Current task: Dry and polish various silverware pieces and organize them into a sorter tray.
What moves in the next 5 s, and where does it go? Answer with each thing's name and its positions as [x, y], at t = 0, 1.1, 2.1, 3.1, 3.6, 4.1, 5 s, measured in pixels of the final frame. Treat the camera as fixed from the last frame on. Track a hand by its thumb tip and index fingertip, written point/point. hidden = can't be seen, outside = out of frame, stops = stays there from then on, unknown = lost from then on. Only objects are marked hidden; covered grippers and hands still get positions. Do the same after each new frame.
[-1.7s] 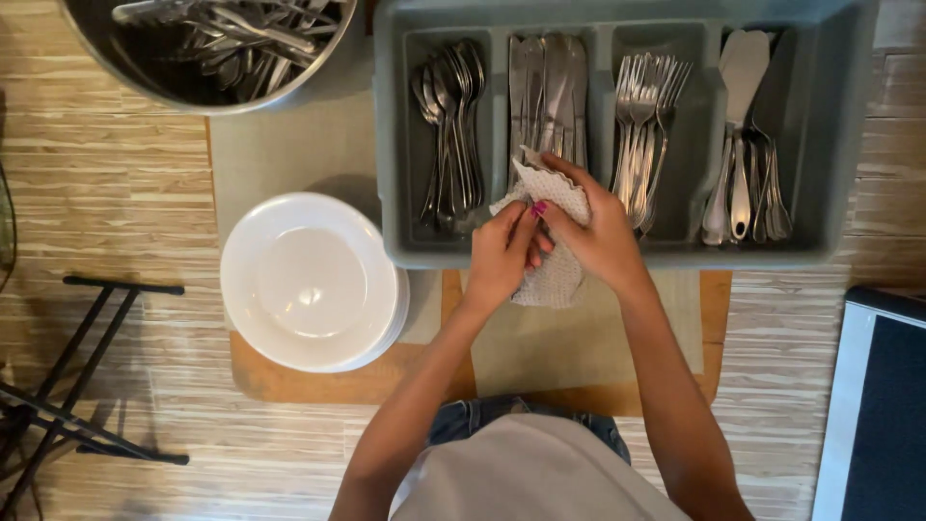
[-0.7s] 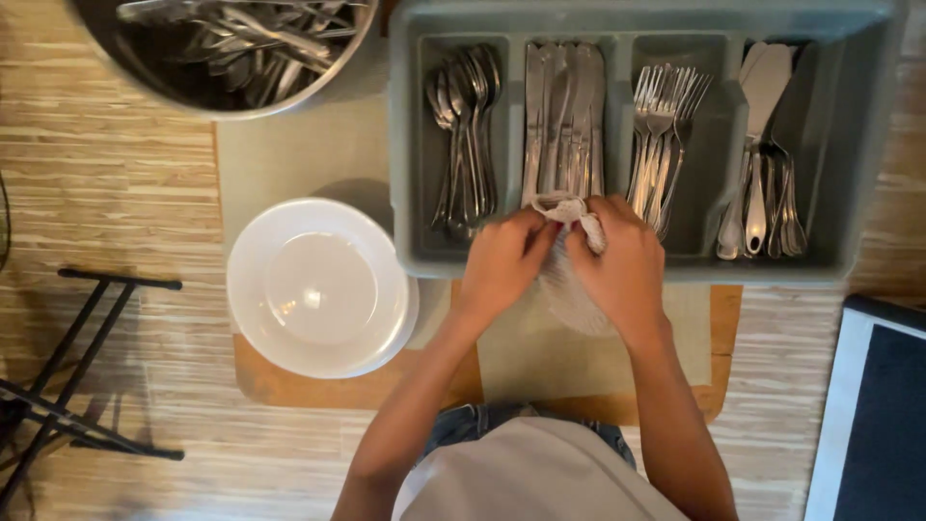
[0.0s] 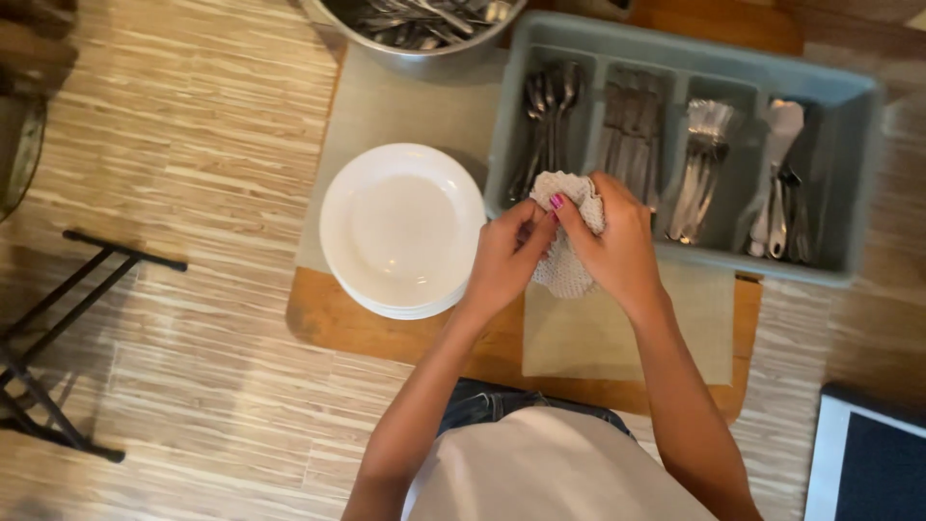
beige woven cloth: [566, 232] [539, 64] [618, 8] [605, 29] outside outside [570, 83]
bunch of table knives: hidden hidden hidden hidden [480, 54] [501, 69] [543, 51]
left hand: [552, 217]/[546, 235] [490, 64]/[485, 65] [485, 68]/[485, 35] [488, 64]/[480, 32] [480, 71]/[483, 36] [511, 70]/[512, 54] [537, 66]/[543, 47]
right hand: [560, 199]/[581, 200] [521, 63]/[525, 43] [524, 42]/[506, 16] [514, 65]/[517, 57] [536, 43]/[536, 42] [551, 14]/outside [565, 58]/[585, 41]

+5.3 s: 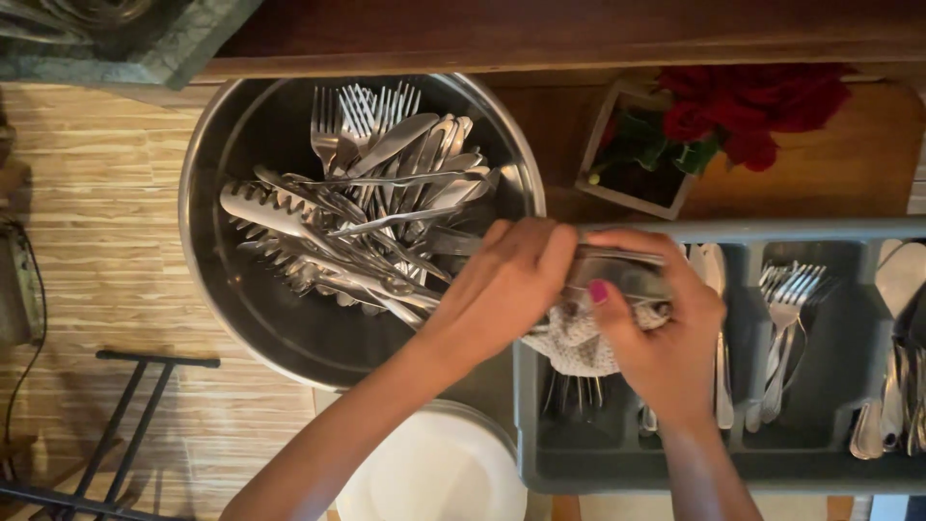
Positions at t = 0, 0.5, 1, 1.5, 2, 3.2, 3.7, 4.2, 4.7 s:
beige woven cloth: [586, 336] [619, 402] [593, 484] outside outside outside outside outside outside
bunch of table knives: [550, 260] [580, 346] [566, 418] [494, 507] outside outside [447, 516] [452, 514] [438, 496]
left hand: [553, 271]/[559, 253] [582, 340]/[591, 326] [571, 440]/[564, 406] [514, 484]/[536, 485] outside outside outside/[489, 474] [455, 496]/[483, 493] [448, 466]/[446, 486]
right hand: [593, 288]/[601, 242] [665, 343]/[648, 314] [586, 430]/[592, 390] [531, 492]/[541, 489] outside [521, 494]/[510, 478] [482, 500]/[486, 482] [509, 499]/[508, 488] [525, 504]/[536, 493]

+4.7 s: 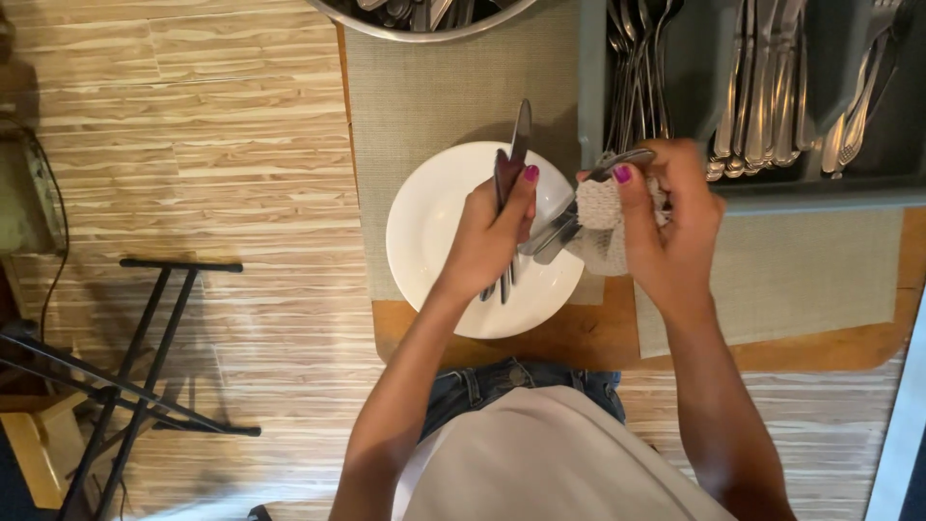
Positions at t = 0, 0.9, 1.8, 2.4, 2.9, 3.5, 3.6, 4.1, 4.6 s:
beige woven cloth: [608, 224] [589, 240] [609, 260] [607, 262] [631, 243] [716, 186] [680, 166] [638, 104] [622, 99]
bunch of table knives: [524, 210] [535, 213] [561, 231] [563, 229] [601, 217] [567, 184] [568, 182] [580, 189] [563, 186]
left hand: [533, 173]/[527, 215] [585, 211]/[571, 188] [563, 258]/[568, 247] [560, 253]/[558, 244] [587, 254]/[572, 231] [571, 204]/[588, 213] [574, 206]/[585, 215] [576, 213]/[573, 193] [544, 189]/[556, 242]
right hand: [624, 168]/[634, 160] [594, 176]/[631, 185] [568, 252]/[565, 237] [570, 247]/[567, 234] [630, 199]/[619, 192] [808, 149]/[815, 128] [701, 172]/[767, 121] [633, 124]/[644, 94] [619, 134]/[610, 106]

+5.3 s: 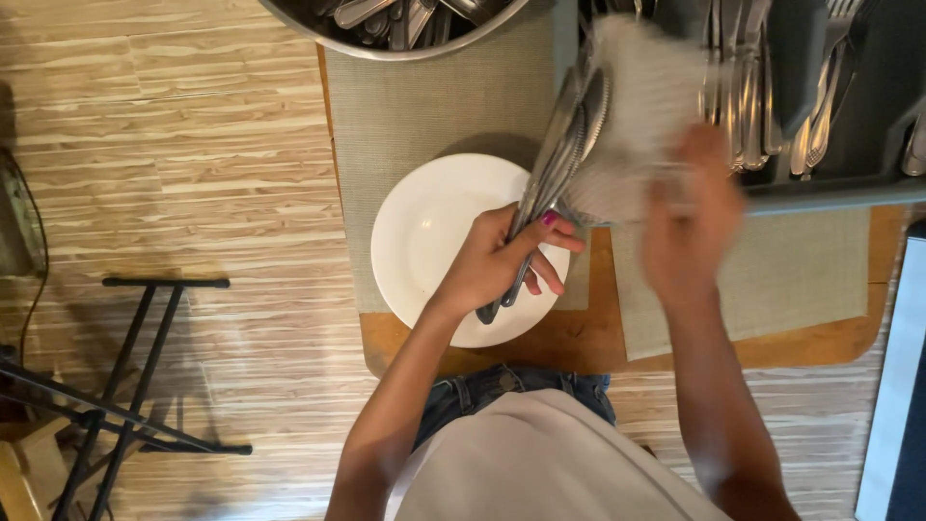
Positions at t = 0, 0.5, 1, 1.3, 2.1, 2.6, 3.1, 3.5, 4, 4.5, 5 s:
beige woven cloth: [637, 123] [607, 179] [669, 240] [746, 224] [796, 185] [751, 187] [738, 187] [787, 158] [777, 136] [785, 105] [738, 208]
bunch of table knives: [544, 185] [561, 203] [622, 204] [687, 228] [687, 180] [676, 119] [659, 116] [665, 124] [680, 165] [687, 172] [680, 155]
left hand: [544, 220]/[565, 227] [568, 225]/[586, 237] [628, 235]/[638, 262] [696, 228]/[697, 242] [704, 179]/[704, 187] [679, 140]/[678, 153] [675, 128]/[678, 141] [678, 142]/[677, 130] [698, 191]/[703, 179] [703, 207]/[718, 183] [702, 177]/[717, 153]
right hand: [656, 159]/[657, 136] [623, 228]/[602, 180] [696, 281]/[685, 241] [797, 207]/[795, 176] [810, 130]/[824, 125] [707, 136]/[701, 122] [693, 124]/[696, 105] [805, 93]/[811, 84] [757, 156]/[781, 103] [773, 125]/[800, 77] [724, 222]/[750, 185]

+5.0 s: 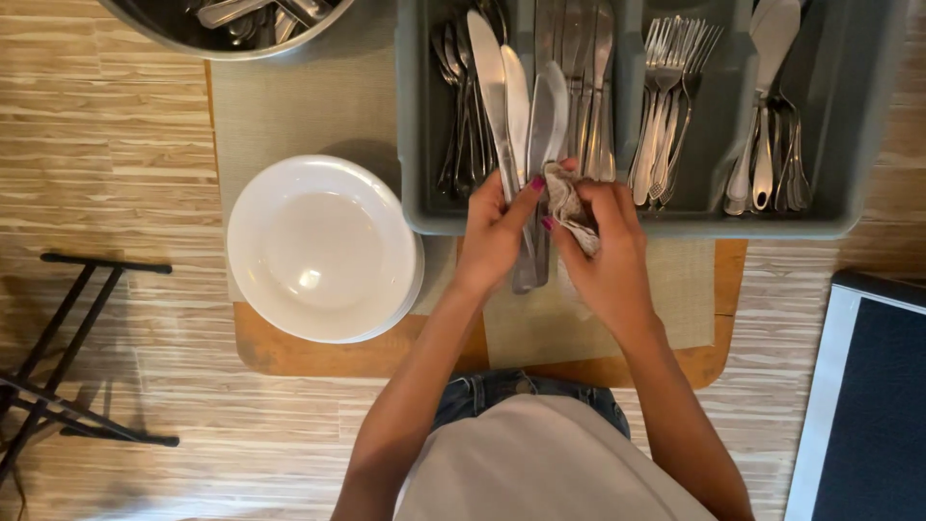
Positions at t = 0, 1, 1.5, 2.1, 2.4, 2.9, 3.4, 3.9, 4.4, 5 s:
beige woven cloth: [569, 214] [598, 213] [596, 184] [639, 152] [620, 154] [661, 80] [655, 131] [607, 131] [604, 138] [585, 194]
bunch of table knives: [521, 159] [539, 111] [537, 98] [563, 100] [577, 129] [601, 155] [581, 177] [583, 181] [597, 172] [577, 117]
left hand: [539, 182]/[556, 161] [530, 145]/[544, 138] [533, 142]/[542, 136] [558, 141]/[581, 150] [561, 164]/[572, 160] [575, 203]/[585, 195] [568, 201]/[573, 220] [573, 200]/[565, 223] [582, 200]/[580, 215] [554, 168]/[557, 204]
right hand: [559, 226]/[577, 194] [576, 137]/[576, 134] [563, 120]/[581, 123] [661, 108]/[659, 105] [628, 143]/[640, 107] [659, 92]/[659, 55] [652, 137]/[675, 113] [634, 143]/[646, 119] [621, 147]/[630, 122] [603, 162]/[597, 152]

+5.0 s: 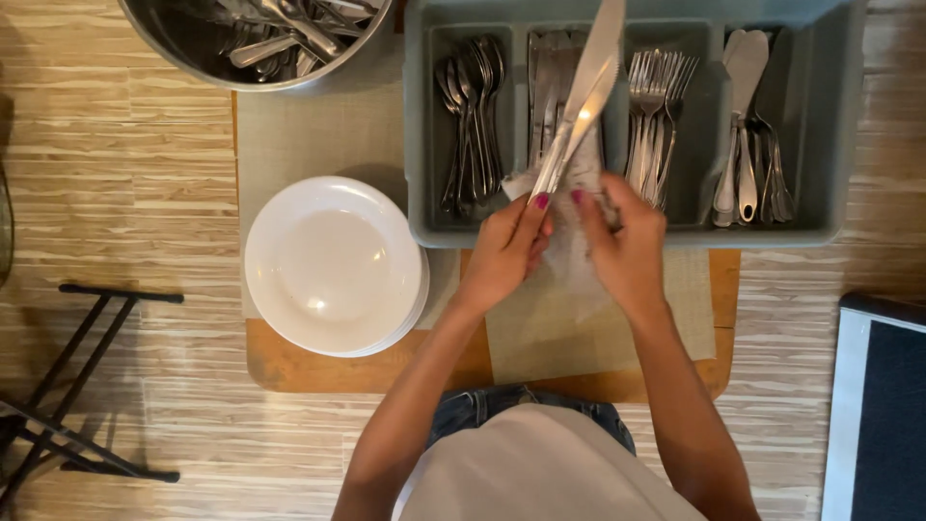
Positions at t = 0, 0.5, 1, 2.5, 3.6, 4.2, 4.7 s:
beige woven cloth: [570, 224] [589, 210] [591, 197] [584, 218] [384, 238] [364, 201] [339, 145]
bunch of table knives: [558, 156] [572, 145] [572, 118] [556, 135] stops
left hand: [541, 201]/[545, 234] [558, 189]/[557, 183] [563, 158]/[556, 167] [550, 211]/[549, 204] [384, 228]/[387, 224] [367, 202]/[369, 200] [336, 144]/[332, 154]
right hand: [585, 195]/[580, 186] [579, 171]/[588, 156] [578, 148]/[584, 136] [571, 201]/[578, 178] [387, 225]/[372, 194] [367, 208]/[357, 176] [342, 144]/[330, 109]

